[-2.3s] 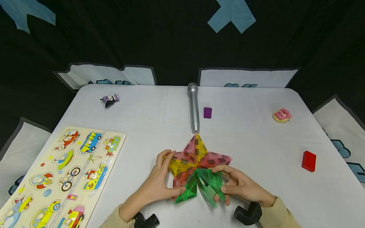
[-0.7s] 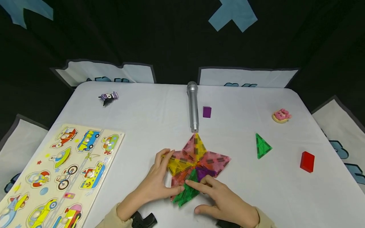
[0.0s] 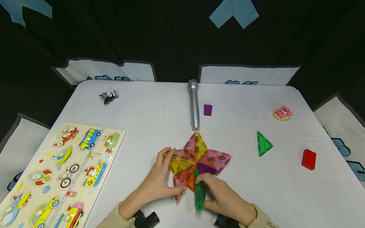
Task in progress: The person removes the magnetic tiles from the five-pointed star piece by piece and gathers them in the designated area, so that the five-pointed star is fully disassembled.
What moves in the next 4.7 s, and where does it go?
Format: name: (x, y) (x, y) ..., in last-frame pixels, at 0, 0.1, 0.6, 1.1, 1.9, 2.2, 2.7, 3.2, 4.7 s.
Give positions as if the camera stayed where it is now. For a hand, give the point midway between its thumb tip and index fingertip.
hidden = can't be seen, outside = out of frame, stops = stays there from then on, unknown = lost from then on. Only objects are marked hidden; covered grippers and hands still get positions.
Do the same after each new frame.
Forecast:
green triangle tile: (200, 192) (200, 192) (198, 192) (198, 191) (197, 190) (198, 191) (198, 193) (199, 193) (210, 182)
left hand: (176, 166) (178, 166) (181, 170) (179, 167) (182, 171) (182, 172) (181, 173) (183, 174) (180, 178)
right hand: (190, 192) (190, 192) (189, 192) (190, 194) (190, 192) (190, 193) (190, 194) (191, 195) (205, 186)

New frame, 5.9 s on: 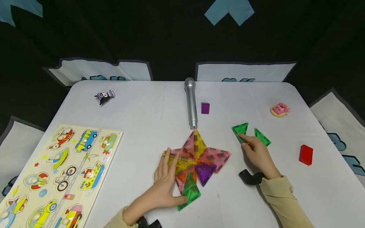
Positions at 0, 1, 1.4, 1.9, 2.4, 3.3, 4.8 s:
green triangle tile: hidden hidden (191, 193) (190, 192) (192, 196) (270, 168) (274, 168)
purple triangle tile: (204, 173) (205, 179) (218, 129) (213, 131) stops
pink triangle tile: (180, 184) (180, 184) (180, 184) (180, 184) (180, 184) (180, 184) (188, 196)
right hand: (236, 138) (202, 175) (214, 128) (209, 133) (189, 187) (269, 157) (187, 181)

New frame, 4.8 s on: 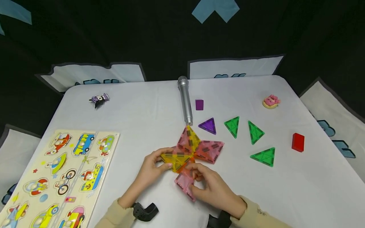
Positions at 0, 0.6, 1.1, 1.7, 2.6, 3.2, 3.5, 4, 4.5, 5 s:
pink triangle tile: (185, 184) (236, 163) stops
orange triangle tile: (188, 167) (188, 167) (184, 174) (204, 152) (216, 146) stops
yellow right-triangle tile: (173, 160) (173, 162) (169, 164) (166, 166) (166, 166) (166, 170) (166, 170) (156, 163) (160, 136) (161, 137)
pink triangle tile: (175, 151) (174, 152) (171, 154) (169, 155) (169, 155) (168, 159) (168, 159) (165, 163) (165, 163) (165, 168)
yellow equilateral triangle tile: hidden (182, 163) (179, 165) (176, 166) (177, 166) (176, 170) stops
pink triangle tile: (184, 139) (184, 139) (181, 143) (178, 144) (178, 147) stops
yellow right-triangle tile: (193, 139) (193, 139) (190, 142) (187, 143) stops
pair of pink triangle tiles: (209, 151) (209, 151) (206, 153) (199, 161) (203, 158) (199, 158) stops
left hand: (168, 157) (169, 157) (166, 161) (162, 163) (162, 164) (160, 168) (160, 169) (149, 159) (155, 135) (167, 167)
right hand: (185, 175) (232, 158) (186, 177) (206, 153) (215, 143) (179, 164) (179, 166) (181, 167) stops

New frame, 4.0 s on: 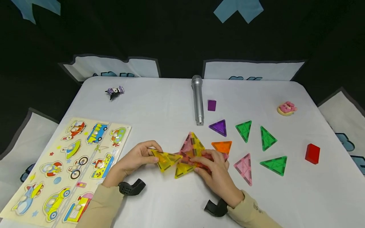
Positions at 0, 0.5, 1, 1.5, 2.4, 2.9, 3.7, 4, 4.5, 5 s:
yellow right-triangle tile: (165, 160) (170, 133) stops
pink triangle tile: (179, 156) (179, 156) (174, 165) (177, 162) (153, 128) stops
yellow equilateral triangle tile: (183, 169) (183, 169) (183, 169) (183, 169) (183, 169) (188, 167) (159, 152) stops
pink triangle tile: (188, 144) (188, 144) (188, 144) (188, 144) (188, 144) (188, 144) (188, 144) (191, 154) (190, 156) (191, 157)
yellow right-triangle tile: (197, 144) (197, 144) (197, 144) (197, 144) (197, 144) (197, 144) (197, 144) (199, 151) (197, 153) (197, 155)
yellow equilateral triangle tile: hidden hidden hidden hidden hidden hidden (192, 161) (191, 164) (195, 165) (195, 168)
pair of pink triangle tiles: (208, 160) (207, 161) (208, 161) (209, 161) (209, 162) (210, 162) (211, 164) (209, 167) (209, 169) (210, 170)
left hand: (158, 155) (165, 132) (174, 165) (173, 163) (144, 131) (183, 166) (153, 154) (176, 151) (187, 162) (185, 161)
right hand: (188, 166) (188, 167) (189, 165) (191, 163) (191, 164) (191, 164) (193, 165) (193, 168) (195, 163) (196, 164)

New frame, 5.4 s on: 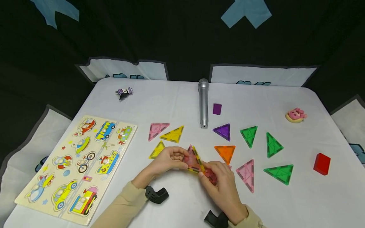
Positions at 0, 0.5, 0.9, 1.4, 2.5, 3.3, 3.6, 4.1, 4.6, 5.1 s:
pink triangle tile: (191, 159) (187, 152) (195, 141) stops
yellow right-triangle tile: (198, 158) (203, 167) (195, 169) (195, 170) (195, 172) (196, 164) (197, 169) (196, 170) (191, 158) (191, 163)
yellow equilateral triangle tile: (194, 170) (192, 167) (190, 167) (191, 171) (193, 175) (192, 168) (193, 173) (193, 174) (194, 179) (191, 183)
left hand: (185, 160) (179, 153) (188, 141) (185, 158) (189, 167) (183, 166) (185, 169) (184, 168) (177, 159) (182, 172)
right hand: (196, 168) (197, 168) (194, 173) (195, 173) (198, 173) (199, 170) (202, 169) (201, 171) (199, 174) (196, 178)

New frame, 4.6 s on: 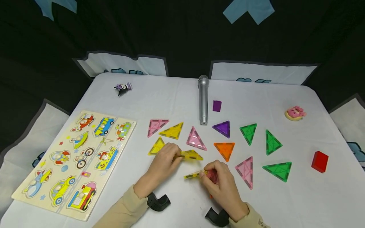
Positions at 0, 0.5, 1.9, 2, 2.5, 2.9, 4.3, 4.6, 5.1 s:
yellow equilateral triangle tile: (193, 175) (191, 180) (140, 169) (142, 169) (140, 166) stops
orange triangle tile: (212, 192) hidden (203, 182) (201, 181) (199, 183) (198, 184) (184, 186) (175, 184) (176, 199)
pair of pink triangle tiles: (212, 176) (210, 179) (211, 181) (209, 182) (207, 184) (206, 183) (209, 178) (205, 183) (201, 191)
left hand: (177, 156) (181, 169) (138, 171) (148, 172) (194, 178) (189, 176) (175, 184) (165, 184) (192, 179)
right hand: (198, 171) (196, 175) (195, 182) (194, 182) (192, 184) (194, 181) (198, 178) (193, 184) (191, 190)

